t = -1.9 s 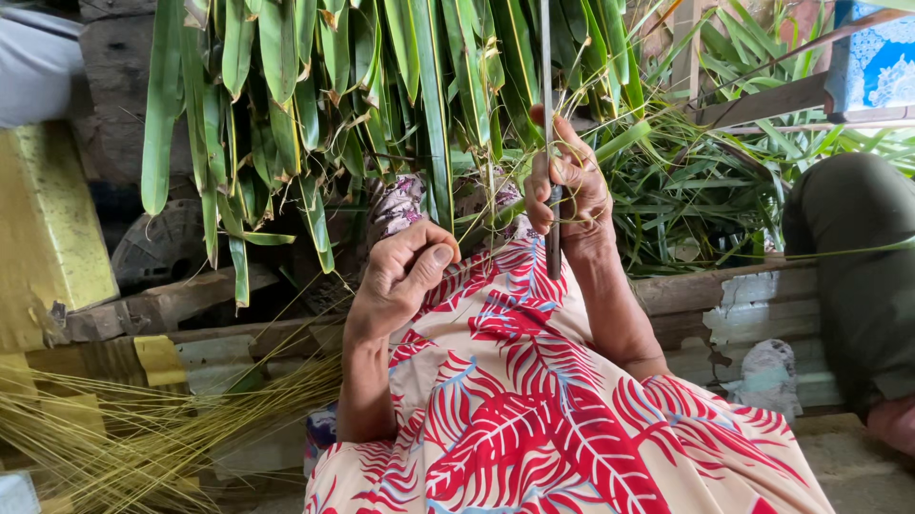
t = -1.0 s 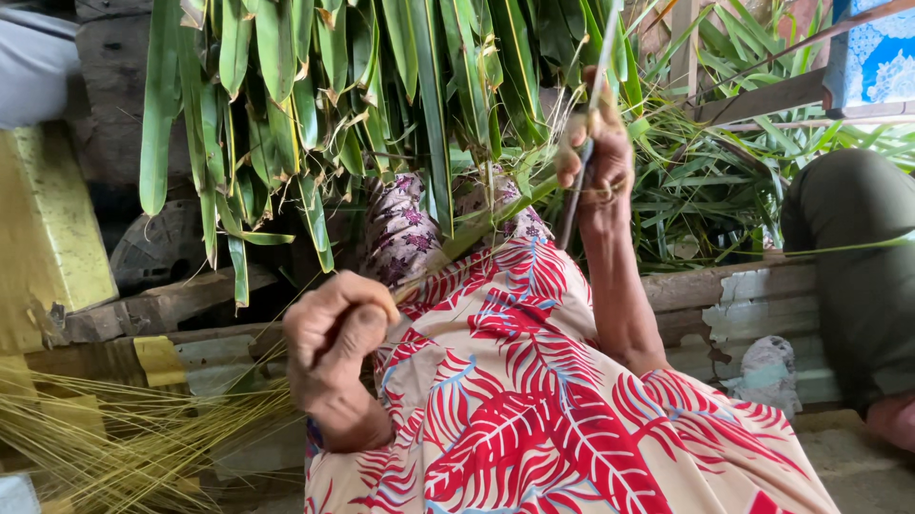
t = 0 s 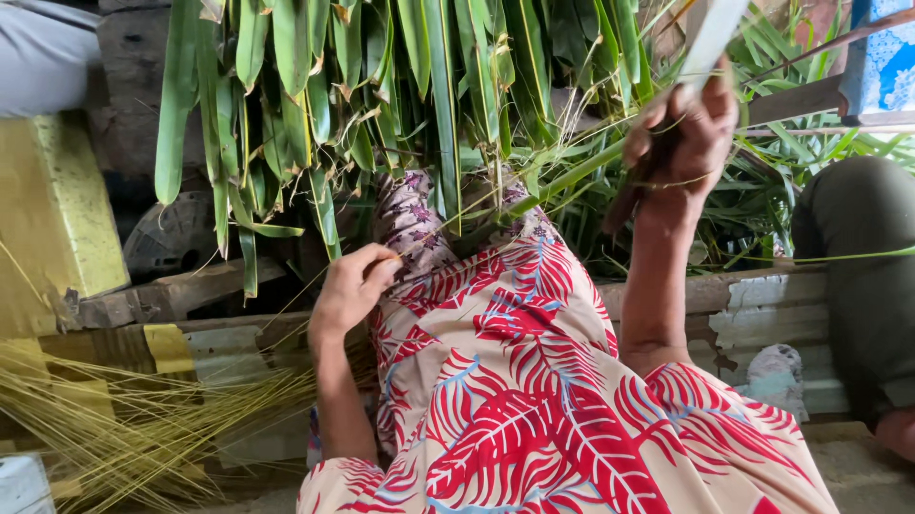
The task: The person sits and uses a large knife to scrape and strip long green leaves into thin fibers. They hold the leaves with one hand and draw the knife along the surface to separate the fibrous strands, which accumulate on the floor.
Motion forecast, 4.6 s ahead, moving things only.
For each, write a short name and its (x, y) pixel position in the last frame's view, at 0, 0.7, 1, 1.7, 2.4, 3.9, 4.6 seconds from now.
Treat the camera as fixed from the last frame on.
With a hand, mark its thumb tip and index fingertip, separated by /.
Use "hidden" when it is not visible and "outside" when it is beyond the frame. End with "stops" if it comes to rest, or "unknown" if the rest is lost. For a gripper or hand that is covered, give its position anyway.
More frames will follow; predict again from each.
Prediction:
large knife: (701, 60) (455, 152) (460, 154) (458, 124) (555, 80) (416, 143) (508, 112)
thin yellow-green leaf rib: (572, 154) (314, 225) (348, 237) (535, 161) (563, 143) (550, 116) (562, 109)
left hand: (395, 265)/(400, 268) (105, 248)/(165, 234) (165, 279)/(200, 271) (466, 195)/(467, 186) (431, 223)/(442, 231) (488, 204)/(496, 238) (465, 201)/(482, 221)
right hand: (683, 85)/(705, 42) (512, 274)/(481, 243) (482, 223)/(443, 180) (483, 205)/(476, 201) (561, 156)/(553, 127) (485, 230)/(471, 197) (531, 194)/(518, 149)

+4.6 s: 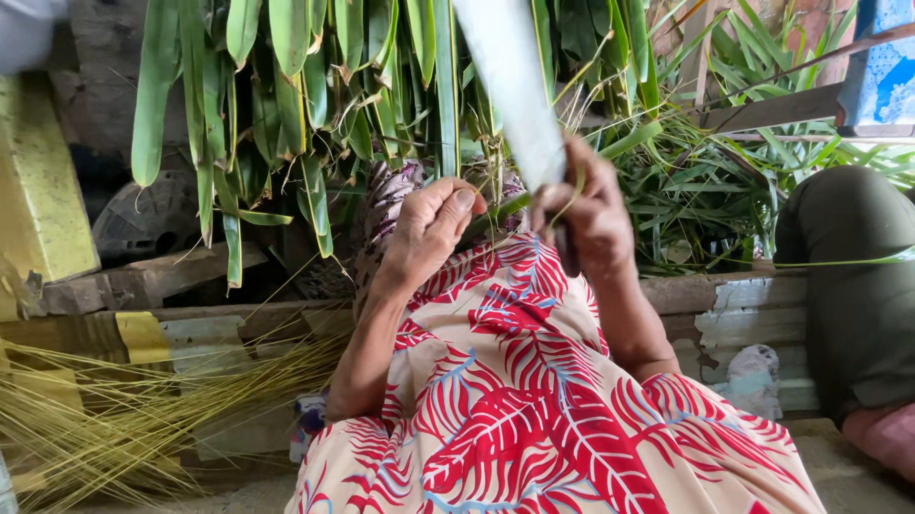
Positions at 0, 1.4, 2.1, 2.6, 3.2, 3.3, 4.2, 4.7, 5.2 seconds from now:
large knife: (520, 100) (426, 142) (536, 94) (564, 81) (554, 84) (552, 83) (539, 97) (520, 109) (434, 177)
thin yellow-green leaf rib: (575, 100) (561, 97) (576, 123) (375, 255) (282, 355) hidden hidden hidden hidden
long green palm leaf: (446, 79) (446, 79) (446, 79) (446, 79) (446, 79) (446, 79) (446, 79) (425, 66) (496, 55)
left hand: (469, 192)/(485, 213) (471, 194)/(479, 222) (450, 234)/(464, 252) (272, 326)/(293, 315) (268, 398)/(276, 408) (253, 407)/(266, 405) (486, 181)/(447, 159) (446, 177)/(436, 162) (450, 200)/(469, 205)
right hand: (540, 188)/(528, 140) (494, 234)/(481, 175) (543, 166)/(532, 126) (561, 146)/(565, 104) (553, 149)/(557, 135) (551, 150)/(557, 131) (547, 168)/(543, 136) (529, 180)/(526, 146) (473, 244)/(467, 217)

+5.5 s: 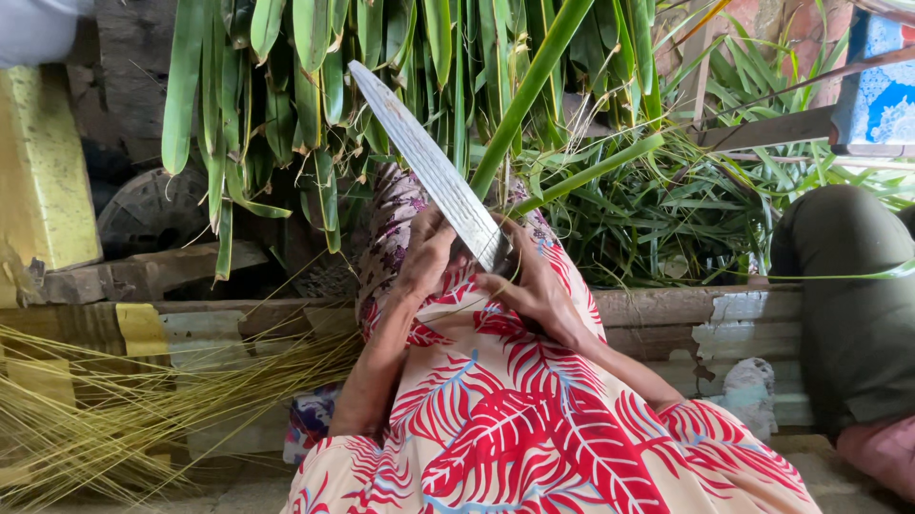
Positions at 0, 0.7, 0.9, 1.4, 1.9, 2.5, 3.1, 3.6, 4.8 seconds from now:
large knife: (448, 191) (414, 208) (402, 206) (378, 204) (372, 204) (350, 199) (322, 179) (318, 204) (368, 130)
long green palm leaf: (550, 54) (571, 78) (566, 73) (548, 70) (552, 70) (531, 40) outside outside outside
left hand: (457, 210)/(470, 223) (469, 227)/(477, 247) (466, 228)/(468, 243) (450, 226)/(458, 250) (449, 233)/(464, 233) (451, 240)/(456, 268) (431, 212)/(415, 259) (414, 214)/(405, 269) (393, 245)/(403, 275)
right hand: (471, 280)/(491, 217) (482, 299)/(481, 273) (490, 295)/(483, 276) (484, 292)/(479, 276) (476, 287)/(470, 268) (471, 289)/(469, 273) (452, 263)/(454, 238) (446, 258)/(414, 198) (439, 206)/(422, 166)

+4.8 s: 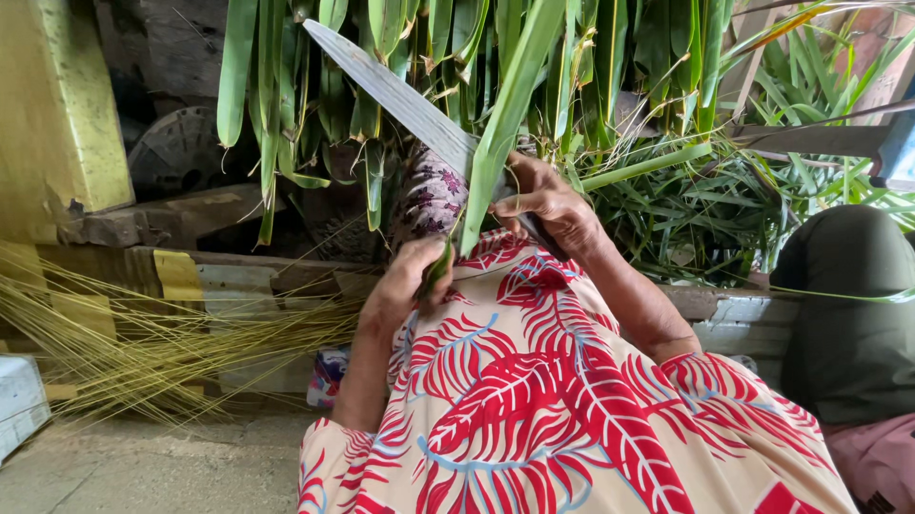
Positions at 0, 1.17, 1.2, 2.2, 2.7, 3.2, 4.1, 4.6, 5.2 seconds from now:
large knife: (436, 131) (495, 70) (489, 80) (553, 69) (696, 67) (842, 57) outside (592, 85) (739, 51)
long green palm leaf: (535, 43) (593, 43) (594, 40) (587, 101) (639, 118) (712, 108) (659, 18) (726, 56) (697, 98)
left hand: (446, 242)/(452, 271) (483, 222)/(480, 222) (496, 217)/(492, 218) (465, 239)/(468, 260) (417, 222)/(429, 218) (444, 195)/(453, 197) (509, 152)/(504, 148) (562, 150)/(565, 149) (538, 210)/(538, 199)
right hand: (497, 214)/(483, 170) (531, 190)/(525, 144) (525, 195)/(518, 151) (570, 168)/(564, 118) (683, 149)/(692, 87) (784, 124)/(836, 70) outside/(904, 164) (615, 198)/(631, 143) (702, 121)/(736, 69)

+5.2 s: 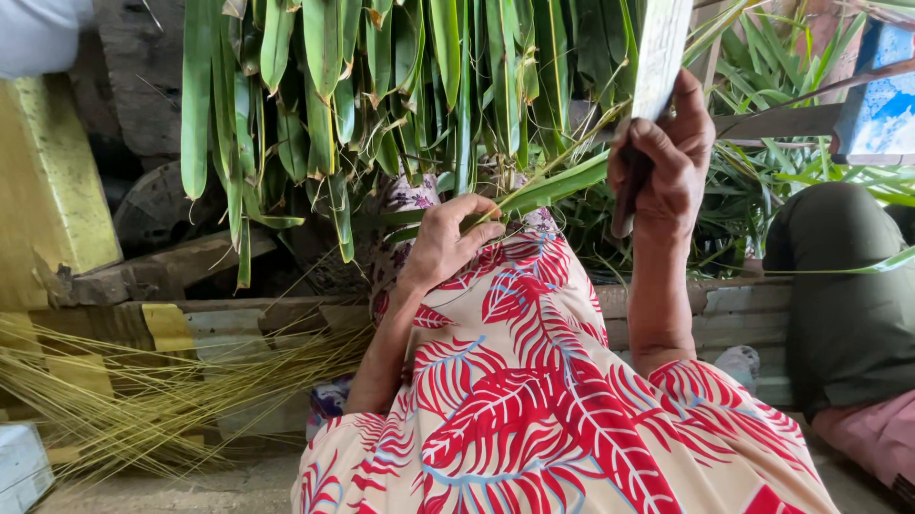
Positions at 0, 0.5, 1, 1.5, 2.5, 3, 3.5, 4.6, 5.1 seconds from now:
large knife: (659, 57) (499, 111) (456, 157) (458, 150) (543, 89) (596, 74) (596, 72) (550, 87) (556, 91)
long green palm leaf: (636, 103) (610, 43) (633, 72) (631, 59) (607, 48) (605, 80) (576, 116) (594, 49) (593, 49)
left hand: (502, 226)/(501, 215) (485, 202)/(497, 188) (481, 198)/(490, 229) (493, 200)/(489, 228) (484, 224)/(493, 232) (457, 255)/(461, 268) (435, 274)/(436, 281) (497, 223)/(510, 216) (496, 202)/(506, 212)
right hand: (636, 126)/(661, 73) (535, 214)/(539, 154) (496, 262)/(498, 174) (499, 256)/(508, 178) (535, 193)/(556, 121) (571, 156)/(584, 85) (573, 149)/(580, 80) (533, 181)/(553, 111) (537, 184)/(557, 110)

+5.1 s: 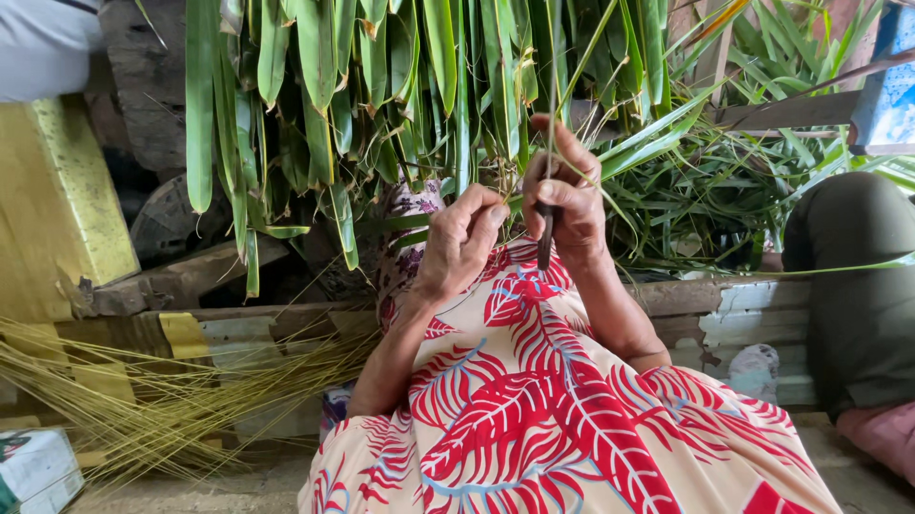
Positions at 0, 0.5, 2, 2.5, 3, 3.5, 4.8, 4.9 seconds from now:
large knife: (552, 97) (621, 69) (615, 68) (621, 56) (514, 97) (686, 36) (436, 182) (435, 185)
long green palm leaf: (589, 51) (579, 124) (588, 116) (580, 116) (582, 54) (576, 133) (547, 80) (549, 80)
left hand: (496, 209)/(506, 219) (459, 266)/(459, 277) (457, 258)/(469, 266) (442, 265)/(454, 278) (500, 218)/(510, 219) (413, 254)/(424, 247) (477, 221)/(485, 224) (483, 224)/(486, 215)
right hand: (536, 191)/(553, 115) (591, 139)/(594, 69) (589, 136)/(590, 63) (592, 136)/(597, 60) (530, 208)/(526, 135) (651, 97)/(683, 25) (493, 274)/(491, 201) (491, 272)/(489, 200)

